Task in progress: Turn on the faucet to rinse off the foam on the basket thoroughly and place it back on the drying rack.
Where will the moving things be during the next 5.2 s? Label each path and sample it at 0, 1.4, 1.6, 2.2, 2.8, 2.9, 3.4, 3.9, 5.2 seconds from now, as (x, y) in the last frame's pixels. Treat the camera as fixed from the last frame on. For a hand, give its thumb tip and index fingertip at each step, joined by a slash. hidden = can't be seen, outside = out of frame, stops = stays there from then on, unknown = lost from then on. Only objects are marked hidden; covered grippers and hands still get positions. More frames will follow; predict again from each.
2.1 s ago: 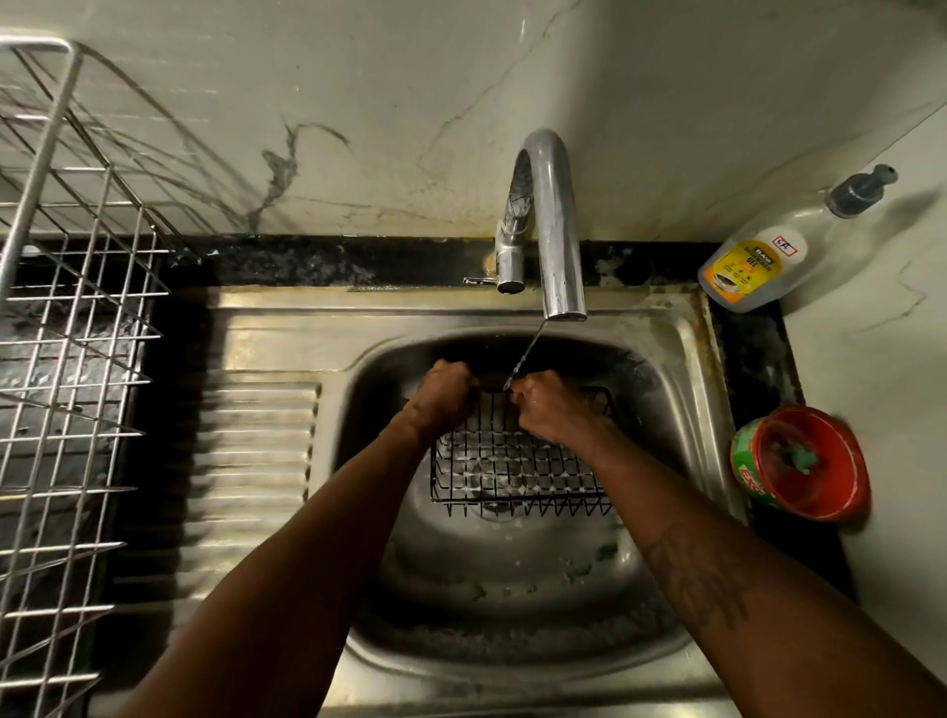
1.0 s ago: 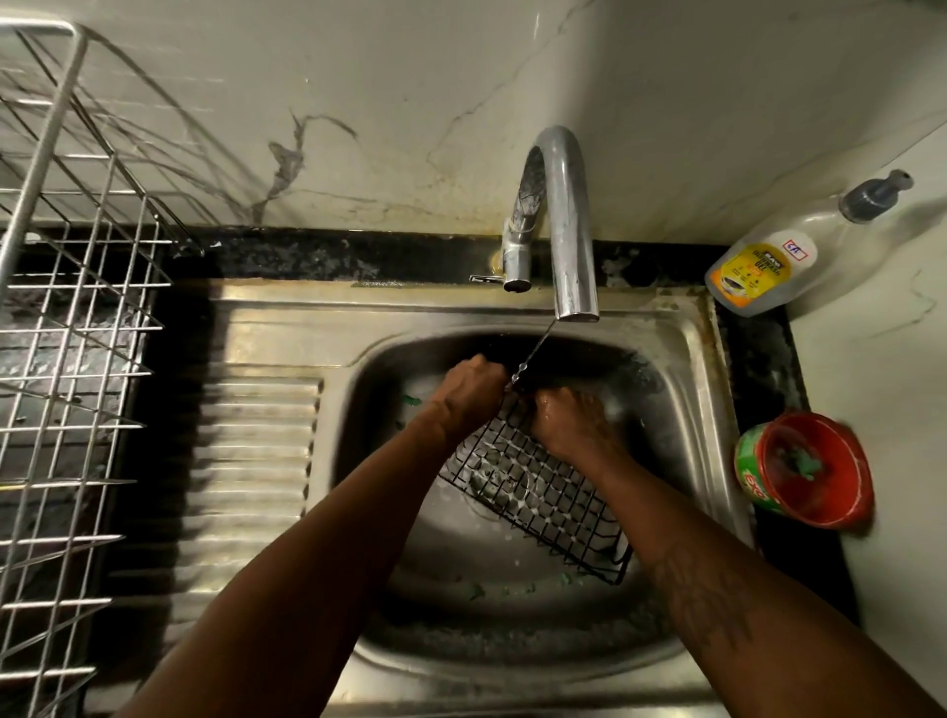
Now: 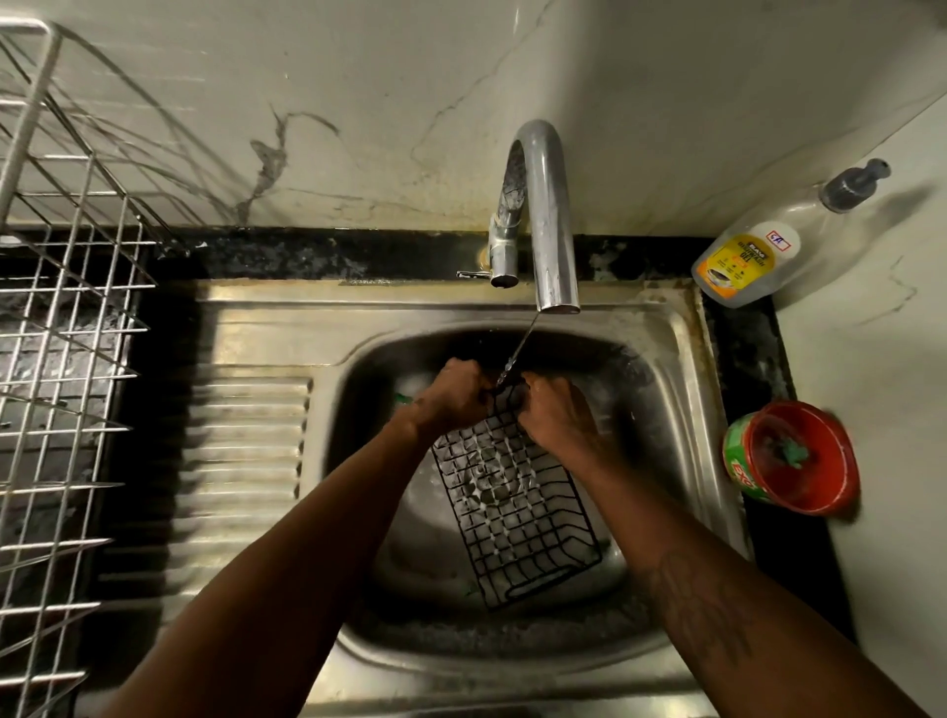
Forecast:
small black wire basket: (512, 497) (513, 496) (509, 495) (500, 481) (494, 456) (492, 458) (465, 481) (469, 485) (509, 438)
left hand: (489, 401)/(489, 401) (489, 391)/(480, 393) (493, 390)/(487, 397) (485, 382)/(481, 397) (473, 397)/(480, 400) (471, 399)/(476, 405) (437, 428)/(435, 442) (436, 433)/(434, 445) (423, 389)/(423, 424)
right hand: (522, 404)/(513, 385) (551, 408)/(526, 399) (543, 410)/(524, 405) (557, 397)/(541, 389) (569, 425)/(576, 417) (570, 425)/(578, 419) (512, 397)/(511, 376) (499, 390)/(501, 379) (549, 378)/(536, 371)

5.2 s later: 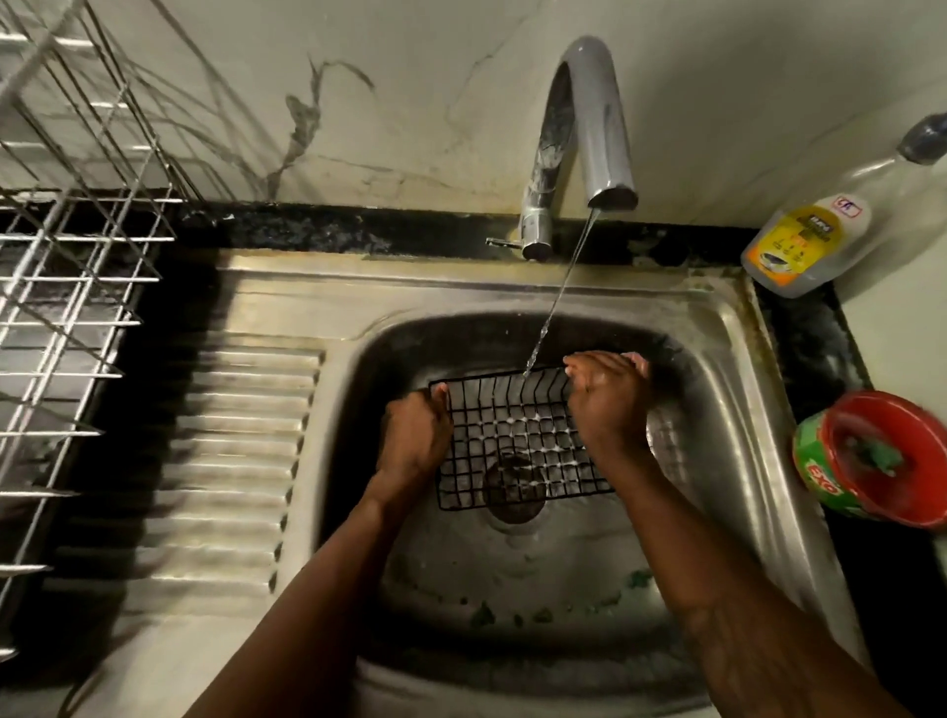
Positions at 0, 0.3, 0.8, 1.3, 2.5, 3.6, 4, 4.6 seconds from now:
small black wire basket: (536, 438) (538, 436) (542, 424) (553, 427) (514, 419) (518, 424) (535, 424) (550, 428)
left hand: (443, 378)/(441, 418) (442, 370)/(438, 401) (439, 355)/(443, 381) (448, 359)/(454, 376) (417, 357)/(419, 374) (416, 362)/(414, 373) (427, 362)/(424, 376) (448, 359)/(444, 372)
right hand: (582, 375)/(567, 367) (511, 405)/(514, 400) (511, 396)/(496, 392) (509, 379)/(500, 372) (494, 444)/(488, 443) (489, 406)/(483, 404) (484, 424)/(478, 420) (497, 391)/(492, 385)

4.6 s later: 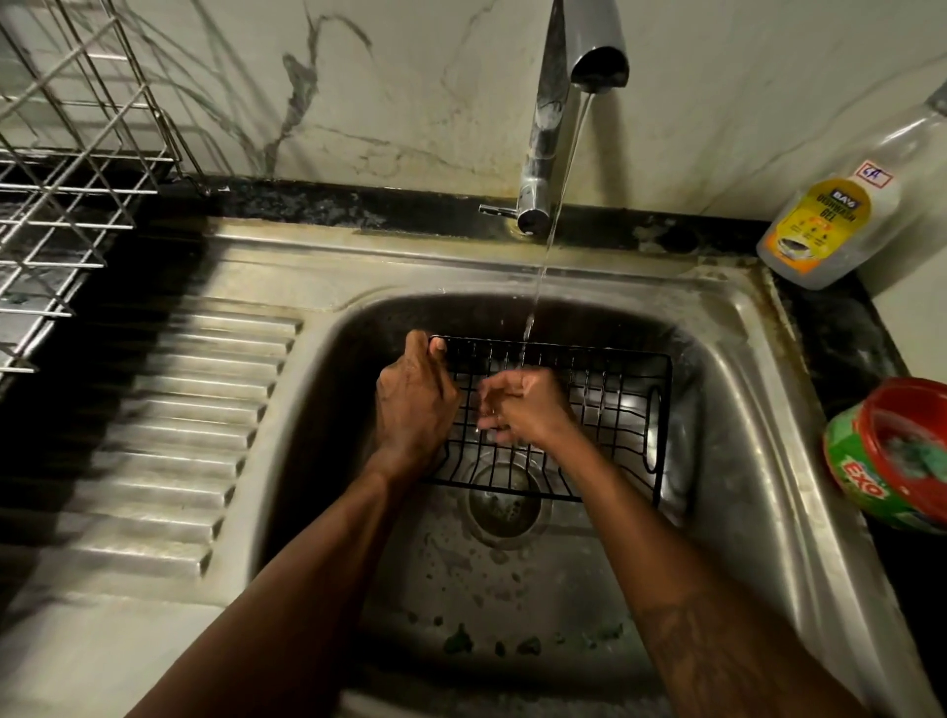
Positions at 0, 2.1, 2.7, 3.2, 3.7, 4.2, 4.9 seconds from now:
small black wire basket: (545, 422) (529, 425) (583, 449) (527, 421) (529, 419) (527, 418) (504, 421)
left hand: (435, 339)/(432, 355) (415, 360)/(410, 363) (479, 362)/(473, 368) (425, 345)/(423, 361) (413, 344)/(415, 356) (405, 343)/(409, 354) (387, 351)/(391, 355)
right hand: (490, 384)/(485, 379) (443, 370)/(438, 343) (508, 365)/(512, 351) (565, 353)/(549, 336) (492, 382)/(488, 372) (509, 369)/(504, 363) (512, 443)/(517, 447)

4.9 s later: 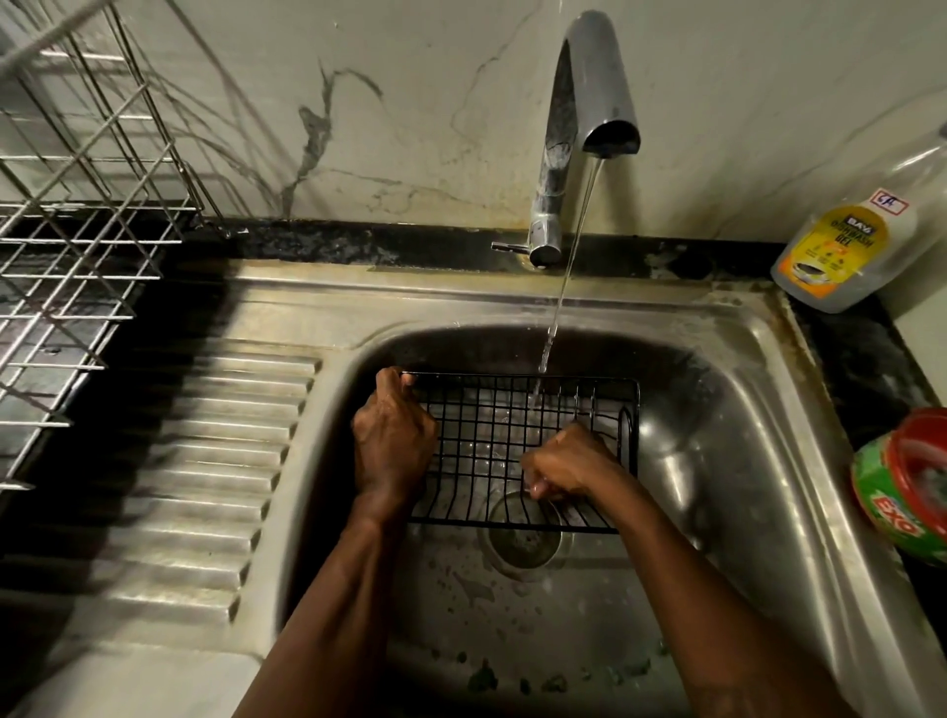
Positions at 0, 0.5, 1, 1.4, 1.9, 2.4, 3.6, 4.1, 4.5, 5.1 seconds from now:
small black wire basket: (521, 452) (516, 447) (546, 473) (516, 493) (507, 539) (520, 537) (538, 539) (557, 530) (565, 511) (552, 492)
left hand: (403, 385)/(408, 389) (408, 385)/(411, 393) (447, 426)/(449, 421) (494, 429)/(497, 402) (493, 434)/(477, 440) (495, 400)/(488, 412) (489, 413)/(488, 406) (507, 421)/(523, 376) (500, 416)/(502, 374) (525, 414)/(556, 392)
right hand: (529, 470)/(534, 475) (525, 424)/(517, 413) (517, 403)/(495, 392) (509, 422)/(494, 409) (538, 398)/(520, 378) (569, 412)/(546, 396) (547, 412)/(531, 393) (543, 409)/(532, 398) (537, 412)/(530, 402) (579, 426)/(579, 418)

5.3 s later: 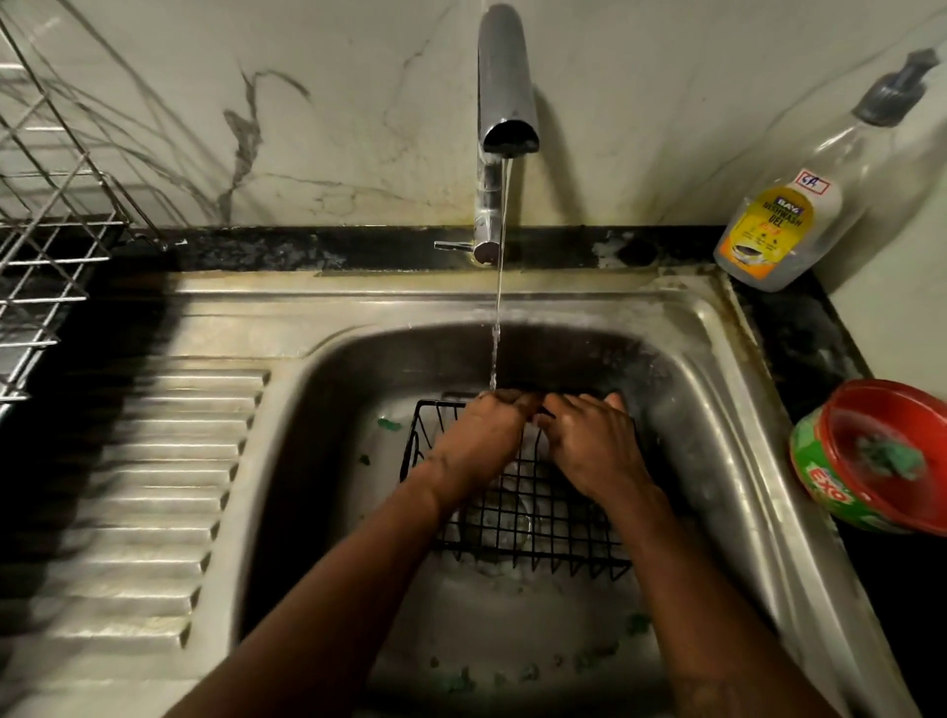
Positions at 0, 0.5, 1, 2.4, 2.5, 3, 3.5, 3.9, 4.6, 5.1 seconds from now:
small black wire basket: (524, 486) (509, 486) (521, 485) (490, 491) (492, 491) (491, 488) (472, 509) (466, 523) (462, 483) (461, 468)
left hand: (504, 418)/(541, 399) (464, 410)/(487, 405) (493, 419)/(515, 415) (467, 418)/(473, 422) (448, 419)/(455, 420) (466, 425)/(479, 412) (431, 454)/(444, 435) (451, 443)/(459, 432) (473, 404)/(471, 407) (453, 375)/(448, 373)
right hand: (538, 420)/(548, 419) (532, 413)/(545, 416) (536, 411)/(546, 415) (505, 417)/(509, 410) (506, 416)/(508, 407) (498, 421)/(501, 410) (521, 409)/(499, 379) (507, 399)/(501, 380) (491, 409)/(472, 392) (457, 386)/(509, 423)

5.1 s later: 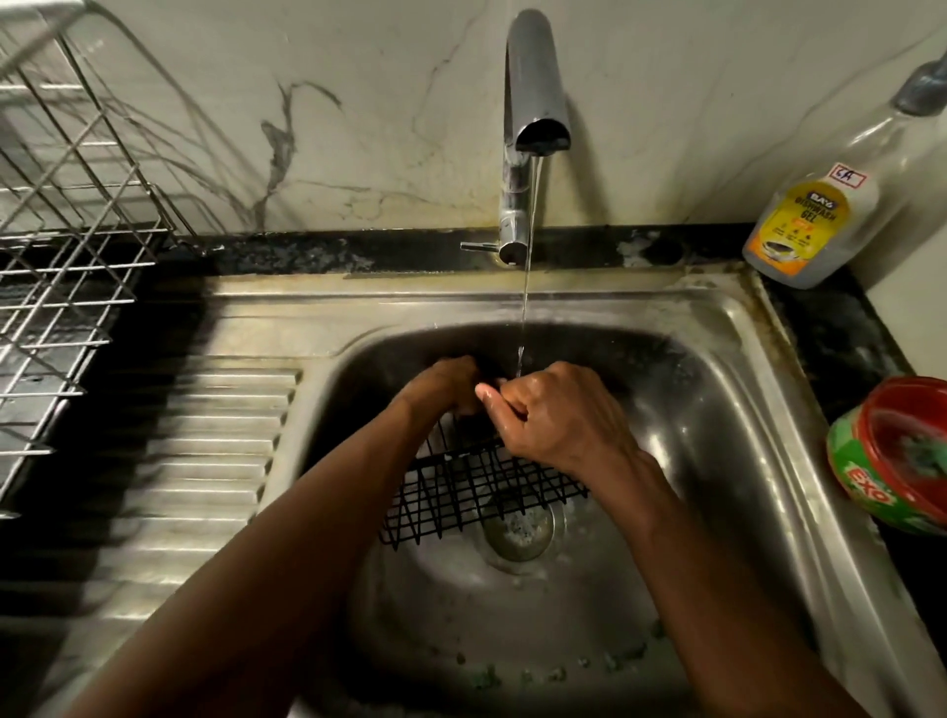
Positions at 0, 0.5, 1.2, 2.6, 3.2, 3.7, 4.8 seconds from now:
small black wire basket: (485, 466) (527, 426) (545, 422) (555, 425) (548, 416) (540, 412) (506, 355)
left hand: (476, 375)/(471, 373) (456, 336)/(436, 392) (439, 309)/(446, 363) (417, 313)/(444, 374) (442, 319)/(454, 378) (448, 310)/(457, 374) (441, 272)/(469, 296)
right hand: (482, 384)/(534, 421) (548, 317)/(581, 366) (558, 337)/(581, 400) (437, 367)/(468, 401) (459, 354)/(484, 386) (575, 334)/(616, 389) (451, 289)/(462, 279)

